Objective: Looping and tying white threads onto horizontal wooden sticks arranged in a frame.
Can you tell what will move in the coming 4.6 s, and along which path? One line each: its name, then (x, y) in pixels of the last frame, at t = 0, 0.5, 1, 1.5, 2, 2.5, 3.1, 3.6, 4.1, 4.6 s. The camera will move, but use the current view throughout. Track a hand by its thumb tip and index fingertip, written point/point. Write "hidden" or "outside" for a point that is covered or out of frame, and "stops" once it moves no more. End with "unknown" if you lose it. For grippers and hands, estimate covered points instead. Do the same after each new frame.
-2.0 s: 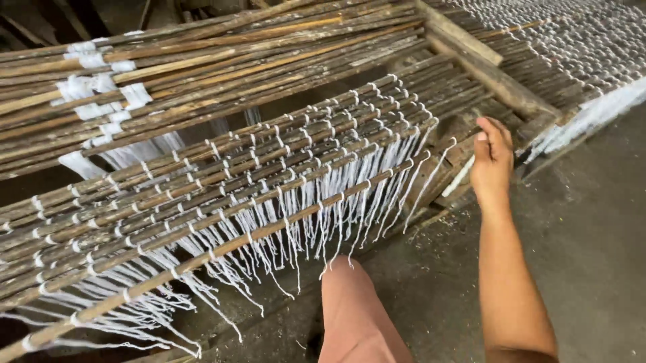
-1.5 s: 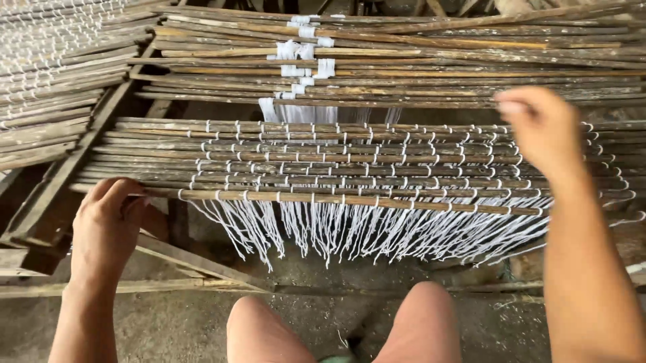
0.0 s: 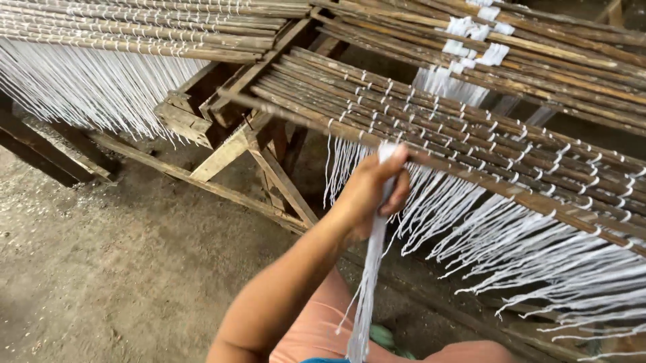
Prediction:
thin dark wooden stick: hidden (434, 193) (487, 224) (454, 217) (455, 214) (443, 216) (440, 211) (441, 215) (439, 214) (422, 215)
bundle of white threads: hidden (347, 200) (415, 232) (438, 241) (408, 222) (408, 236) (409, 231) (406, 229) (403, 228) (381, 227)
left hand: (400, 141)/(412, 171) (383, 186)/(386, 208) (443, 235)/(440, 236) (449, 249)/(450, 251) (420, 217)/(424, 220) (430, 261)/(429, 258) (424, 257)/(423, 248) (414, 245)/(411, 247) (415, 246)/(415, 250) (394, 244)/(401, 240)

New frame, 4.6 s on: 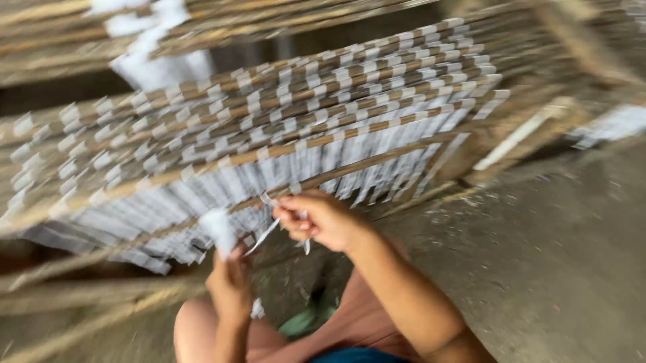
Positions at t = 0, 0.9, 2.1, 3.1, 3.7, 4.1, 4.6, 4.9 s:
thin dark wooden stick: (237, 208) (248, 201) (244, 196) (243, 193) (246, 195) stops
bundle of white threads: (224, 240) (208, 241) (224, 230) (219, 229) (220, 226) (216, 227) (212, 233) (221, 234)
left hand: (234, 254)/(241, 243) (228, 250)/(230, 229) (227, 237)/(239, 235) (225, 240)/(239, 242) (228, 237)/(239, 237) (220, 224)/(230, 225) (226, 232)/(228, 233) (246, 238)/(247, 239)
right hand: (281, 201)/(269, 216) (489, 118)/(470, 132) (270, 198)/(263, 199) (276, 246)/(266, 246) (230, 222)/(228, 212) (249, 206)/(246, 201) (265, 200)/(270, 197) (253, 213)/(255, 211)

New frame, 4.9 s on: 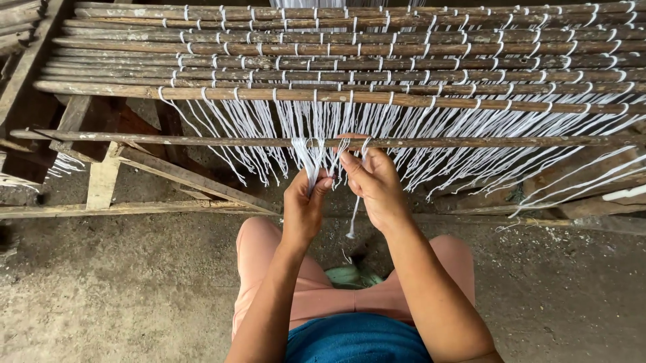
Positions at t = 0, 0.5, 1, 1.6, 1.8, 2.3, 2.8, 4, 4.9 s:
bundle of white threads: (310, 167) (307, 168) (300, 166) (301, 169) (298, 169) (278, 168) (280, 169) (305, 167) (317, 170)
left hand: (330, 180)/(330, 181) (322, 174)/(327, 186) (311, 173)/(322, 179) (307, 185)/(311, 191) (306, 184)/(309, 191) (291, 181)/(293, 186) (292, 181)/(295, 179) (316, 186)/(313, 179) (340, 206)/(339, 199)
right hand: (344, 159)/(347, 158) (344, 176)/(330, 195) (327, 220)/(329, 222) (347, 167)/(339, 138) (341, 166)/(335, 162) (533, 149)/(509, 145) (585, 157)/(537, 159) (347, 153)/(339, 152) (349, 173)/(353, 169)

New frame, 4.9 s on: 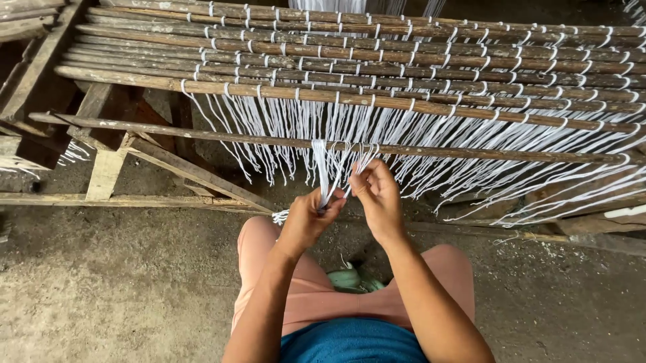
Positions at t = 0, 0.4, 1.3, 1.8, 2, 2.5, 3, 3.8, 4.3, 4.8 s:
thin dark wooden stick: (361, 147) (362, 145) (333, 150) (330, 151) (348, 150) (365, 140) stops
bundle of white threads: (322, 171) (321, 169) (296, 169) (296, 170) (311, 170) (320, 163) (314, 168) (321, 160) (324, 158) (320, 162)
left hand: (343, 209)/(343, 201) (347, 205)/(343, 200) (310, 189)/(321, 182) (310, 191)/(320, 185) (318, 192)/(327, 197) (323, 185)/(337, 181) (322, 189)/(324, 188) (335, 170)/(334, 164) (332, 157)/(334, 161) (332, 163)/(329, 166)
right hand: (355, 176)/(359, 172) (370, 180)/(371, 181) (501, 160)/(486, 168) (514, 174)/(479, 185) (435, 195)/(428, 203) (382, 249)/(388, 252) (328, 164)/(327, 164) (338, 155)/(338, 163) (344, 161)/(343, 159) (348, 167)/(346, 151)

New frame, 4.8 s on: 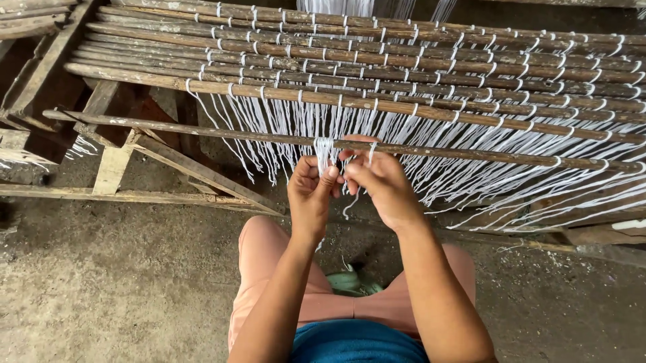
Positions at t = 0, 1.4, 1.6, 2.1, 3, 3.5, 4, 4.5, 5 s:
thin dark wooden stick: (368, 146) (352, 150) (362, 150) (379, 141) (377, 145) (374, 144) (363, 147) (368, 145) (371, 145)
bundle of white threads: (323, 163) (304, 161) (310, 161) (324, 153) (304, 160) (287, 159) (272, 156) (279, 153) (283, 156)
left hand: (335, 164)/(332, 168) (311, 175)/(314, 169) (310, 170)/(320, 166) (321, 166)/(325, 162) (309, 166)/(314, 167) (294, 167)/(297, 168) (280, 158)/(288, 165) (288, 156)/(294, 167) (286, 163)/(295, 167)
right hand: (350, 169)/(349, 153) (450, 180)/(419, 188) (384, 218)/(386, 225) (329, 163)/(328, 159) (328, 159)/(325, 154) (346, 157)/(342, 157) (390, 155)/(379, 158) (421, 151)/(401, 162) (353, 233)/(359, 237)

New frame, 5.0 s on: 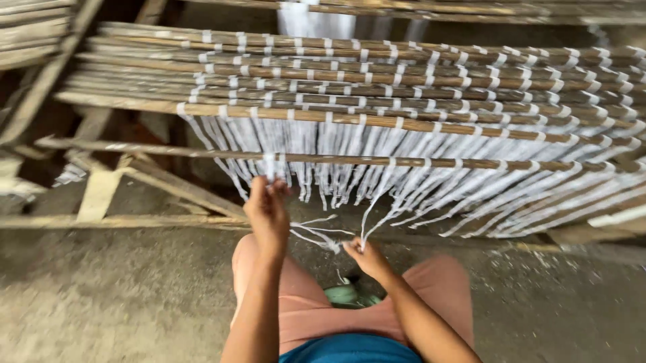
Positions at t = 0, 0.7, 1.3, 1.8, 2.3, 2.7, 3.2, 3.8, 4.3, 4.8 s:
bundle of white threads: (271, 174) (270, 169) (268, 170) (244, 165) (242, 164) (246, 165) (245, 162) (217, 161) (222, 166) (217, 163)
left hand: (273, 181)/(282, 185) (264, 176)/(271, 177) (263, 175)/(270, 172) (242, 164)/(251, 165) (244, 167)/(251, 171) (247, 171)/(250, 172) (245, 171)/(247, 176) (210, 165)/(214, 172) (221, 178)/(231, 179) (209, 170)/(216, 173)
right hand: (344, 246)/(350, 250) (286, 170)/(286, 161) (290, 160)/(289, 162) (306, 155)/(302, 153) (347, 154)/(322, 170) (311, 224)/(311, 233) (284, 203)/(284, 207) (281, 153)/(278, 155) (231, 172)/(231, 166) (262, 156)/(251, 160)

